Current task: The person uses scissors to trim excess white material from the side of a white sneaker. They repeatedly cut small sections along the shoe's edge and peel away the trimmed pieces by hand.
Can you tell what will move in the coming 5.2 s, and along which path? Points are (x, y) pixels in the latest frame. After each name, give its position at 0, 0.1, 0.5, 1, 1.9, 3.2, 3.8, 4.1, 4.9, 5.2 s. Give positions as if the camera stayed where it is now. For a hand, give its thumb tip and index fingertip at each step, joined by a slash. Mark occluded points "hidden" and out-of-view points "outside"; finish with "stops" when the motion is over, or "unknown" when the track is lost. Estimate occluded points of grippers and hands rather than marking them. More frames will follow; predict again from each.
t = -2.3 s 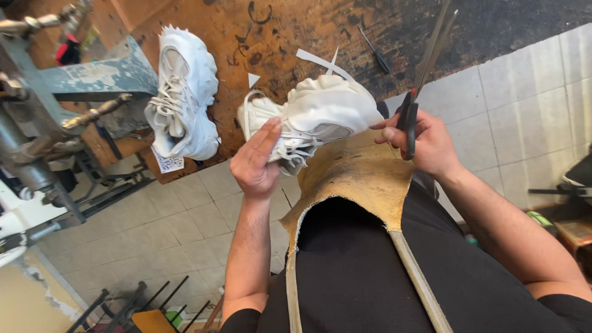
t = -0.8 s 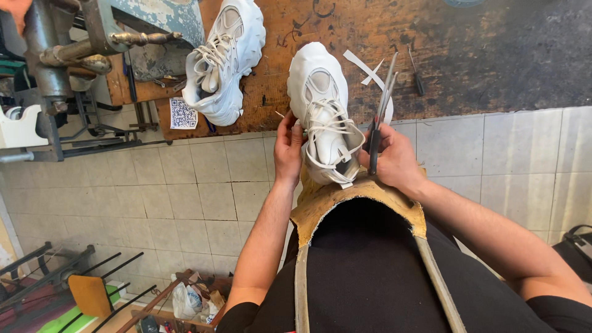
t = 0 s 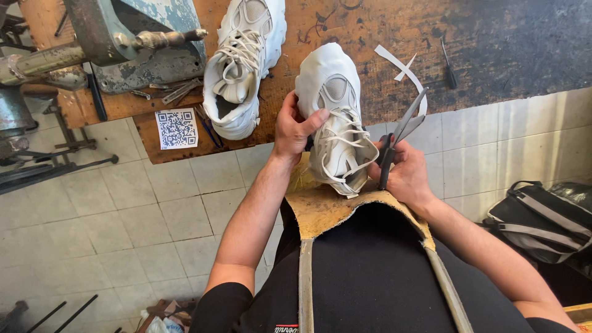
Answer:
white sneaker: (335, 118) (334, 118) (332, 116) (336, 112) (350, 116) (344, 118) (345, 118) (344, 120) (355, 117) (359, 118)
large black-handled scissors: (394, 139) (395, 139) (402, 143) (405, 138) (436, 135) (432, 139) (434, 139) (433, 137) (432, 135) (435, 132)
left hand: (328, 115)/(309, 90) (328, 114)/(309, 88) (316, 107)/(310, 85) (321, 99)/(313, 79) (341, 119)/(324, 70) (325, 107)/(319, 83) (327, 111)/(316, 82) (314, 104)/(316, 79) (322, 93)/(329, 76) (326, 100)/(329, 81)
right hand: (365, 164)/(372, 150) (364, 164)/(373, 150) (364, 161)/(370, 152) (368, 155)/(375, 146) (378, 160)/(389, 156) (374, 162)/(386, 163) (376, 161)/(387, 163) (373, 160)/(387, 163) (383, 164)/(385, 164) (387, 162)/(393, 163)

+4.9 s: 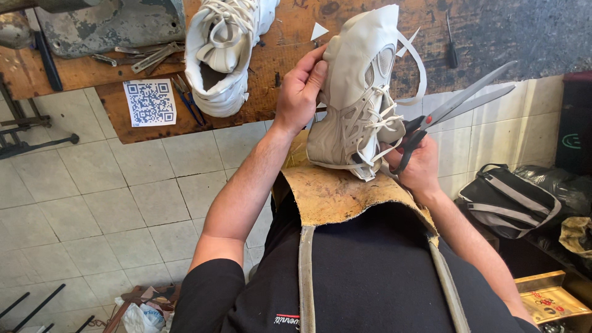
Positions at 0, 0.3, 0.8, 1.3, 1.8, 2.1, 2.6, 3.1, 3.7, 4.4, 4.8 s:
white sneaker: (356, 94) (360, 95) (374, 89) (387, 78) (391, 70) (388, 73) (387, 76) (403, 70) (396, 70) stops
large black-handled scissors: (435, 116) (437, 113) (442, 98) (452, 81) (450, 74) (450, 76) (449, 78) (471, 81) (464, 76) (440, 70) (435, 78)
left hand: (324, 64)/(330, 46) (327, 73)/(329, 52) (359, 109)/(348, 92) (372, 95)/(363, 88) (387, 83)/(385, 71) (382, 80)/(387, 67) (381, 76)/(380, 76) (381, 75)/(374, 75) (376, 69)/(367, 77) (374, 67)/(363, 77) (376, 70)/(362, 76)
right hand: (381, 145)/(384, 146) (385, 144)/(392, 144) (394, 133)/(409, 129) (405, 115)/(419, 108) (403, 113)/(417, 107) (403, 118)/(417, 111) (405, 121)/(418, 111) (442, 121)/(454, 110) (528, 77)/(550, 91) (520, 60)/(516, 85) (505, 67)/(510, 97)

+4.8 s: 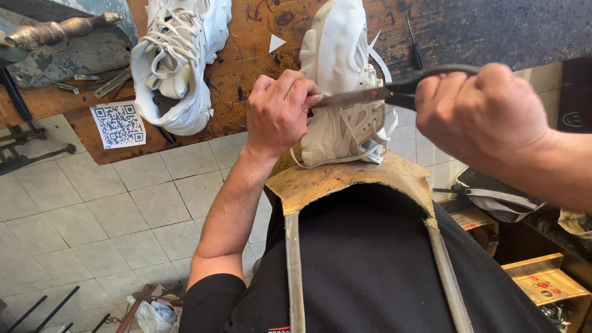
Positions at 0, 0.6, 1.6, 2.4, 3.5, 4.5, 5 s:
white sneaker: (342, 85) (348, 87) (354, 84) (355, 81) stops
large black-handled scissors: (381, 94) (428, 77) (415, 89) (410, 87) (414, 90) (416, 91) (416, 96)
left hand: (321, 91)/(311, 94) (330, 104)/(320, 101) (336, 88)/(326, 62) (333, 80)/(326, 85) (331, 87)/(333, 79) (336, 86)/(330, 85) (330, 85)/(324, 83)
right hand: (445, 84)/(454, 111) (385, 125)/(395, 121) (374, 127)/(386, 120) (379, 128)/(389, 119) (381, 128)/(391, 120) (383, 128)/(393, 122) (447, 119)/(475, 113)

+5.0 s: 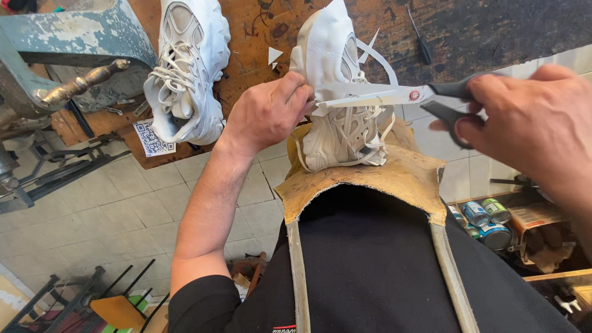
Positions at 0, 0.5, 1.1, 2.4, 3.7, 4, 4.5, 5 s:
large black-handled scissors: (413, 95) (391, 88) (353, 83) (394, 69) (397, 71) (397, 71) (412, 76) (361, 75)
left hand: (311, 96)/(303, 95) (297, 87)/(295, 101) (287, 85)/(292, 100) (315, 81)/(311, 67) (315, 85)/(313, 83) (320, 85)/(313, 85) (299, 80)/(304, 88) (306, 75)/(300, 87)
right hand: (448, 119)/(481, 110) (461, 71)/(470, 94) (403, 68)/(407, 82) (372, 115)/(381, 111) (375, 115)/(383, 112) (379, 112)/(390, 106) (458, 97)/(497, 87) (418, 59)/(423, 84)

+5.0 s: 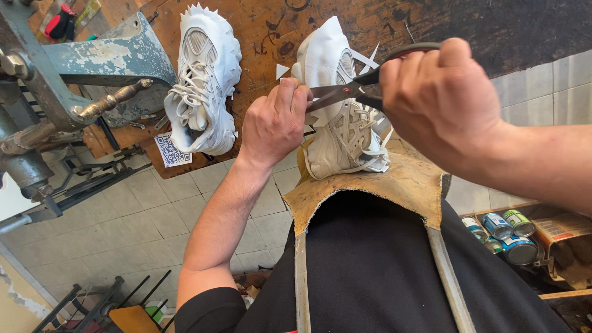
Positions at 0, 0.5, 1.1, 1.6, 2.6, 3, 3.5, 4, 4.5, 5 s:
white sneaker: (335, 106) (335, 104) (341, 99) (350, 102) stops
large black-handled scissors: (356, 88) (349, 88) (401, 75) (399, 86) (397, 84) (399, 83) (398, 85) (396, 85) (394, 85) (391, 88)
left hand: (305, 89)/(300, 100) (302, 89)/(297, 94) (276, 102)/(275, 81) (315, 86)/(317, 61) (320, 104)/(308, 88) (322, 107)/(308, 89) (317, 94)/(309, 79) (316, 87)/(318, 81) (317, 88)/(315, 79) (317, 86)/(317, 71)
right hand: (409, 72)/(415, 95) (404, 79)/(406, 98) (378, 122)/(388, 117) (375, 131)/(383, 126) (378, 129)/(385, 124) (378, 129)/(386, 125) (378, 129)/(385, 126) stops

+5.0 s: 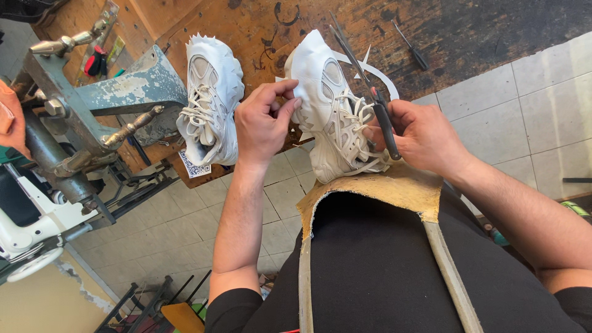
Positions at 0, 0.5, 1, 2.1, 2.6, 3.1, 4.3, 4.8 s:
large black-handled scissors: (372, 93) (371, 94) (377, 94) (341, 81) (340, 82) (395, 88) (386, 93) (390, 98)
left hand: (299, 99)/(296, 85) (300, 93)/(298, 94) (285, 93)/(287, 97) (275, 92)/(284, 95) (275, 81)/(277, 85) (262, 103)/(263, 90) (303, 85)/(300, 71) (300, 80)/(300, 74)
right hand: (362, 136)/(371, 133) (363, 134)/(373, 134) (391, 127)/(419, 110) (392, 59)/(396, 76) (397, 65)/(403, 89) (375, 135)/(383, 117) (369, 143)/(377, 128) (368, 141)/(377, 129)

